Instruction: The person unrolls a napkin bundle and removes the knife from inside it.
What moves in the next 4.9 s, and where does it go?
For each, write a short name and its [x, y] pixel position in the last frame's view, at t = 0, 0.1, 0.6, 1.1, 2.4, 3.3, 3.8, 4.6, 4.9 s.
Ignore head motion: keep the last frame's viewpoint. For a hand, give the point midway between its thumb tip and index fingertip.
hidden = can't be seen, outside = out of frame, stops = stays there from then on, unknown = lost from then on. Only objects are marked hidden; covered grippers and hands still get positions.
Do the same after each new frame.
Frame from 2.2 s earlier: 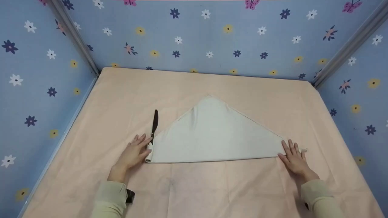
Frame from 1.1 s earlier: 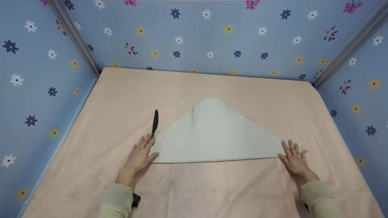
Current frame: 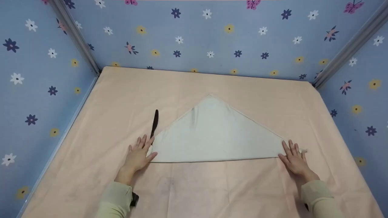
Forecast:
dark table knife: [153, 133] [153, 133] [152, 132] [151, 133] [147, 133] stops
left hand: [151, 142] [151, 142] [148, 141] [146, 141] [138, 141] [141, 142] [145, 143] unknown

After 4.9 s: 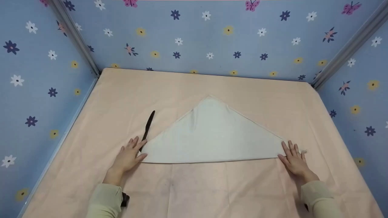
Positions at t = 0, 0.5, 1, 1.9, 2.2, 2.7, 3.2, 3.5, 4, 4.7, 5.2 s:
left hand: [142, 144] [140, 145] [137, 144] [133, 144] [131, 143] [125, 143] [123, 141] [123, 140] [126, 138] [129, 138] [130, 139]

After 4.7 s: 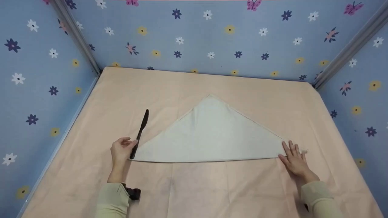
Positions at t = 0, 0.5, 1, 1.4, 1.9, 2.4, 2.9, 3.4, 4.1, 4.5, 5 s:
dark table knife: [139, 133] [139, 133] [140, 133] [140, 134] [140, 133] [140, 133] [140, 133] [140, 132] [143, 125] [148, 118] [151, 113]
left hand: [130, 137] [131, 138] [133, 140] [134, 141] [134, 142] [133, 141] [134, 140] [134, 138] [138, 132] [142, 125] [146, 119]

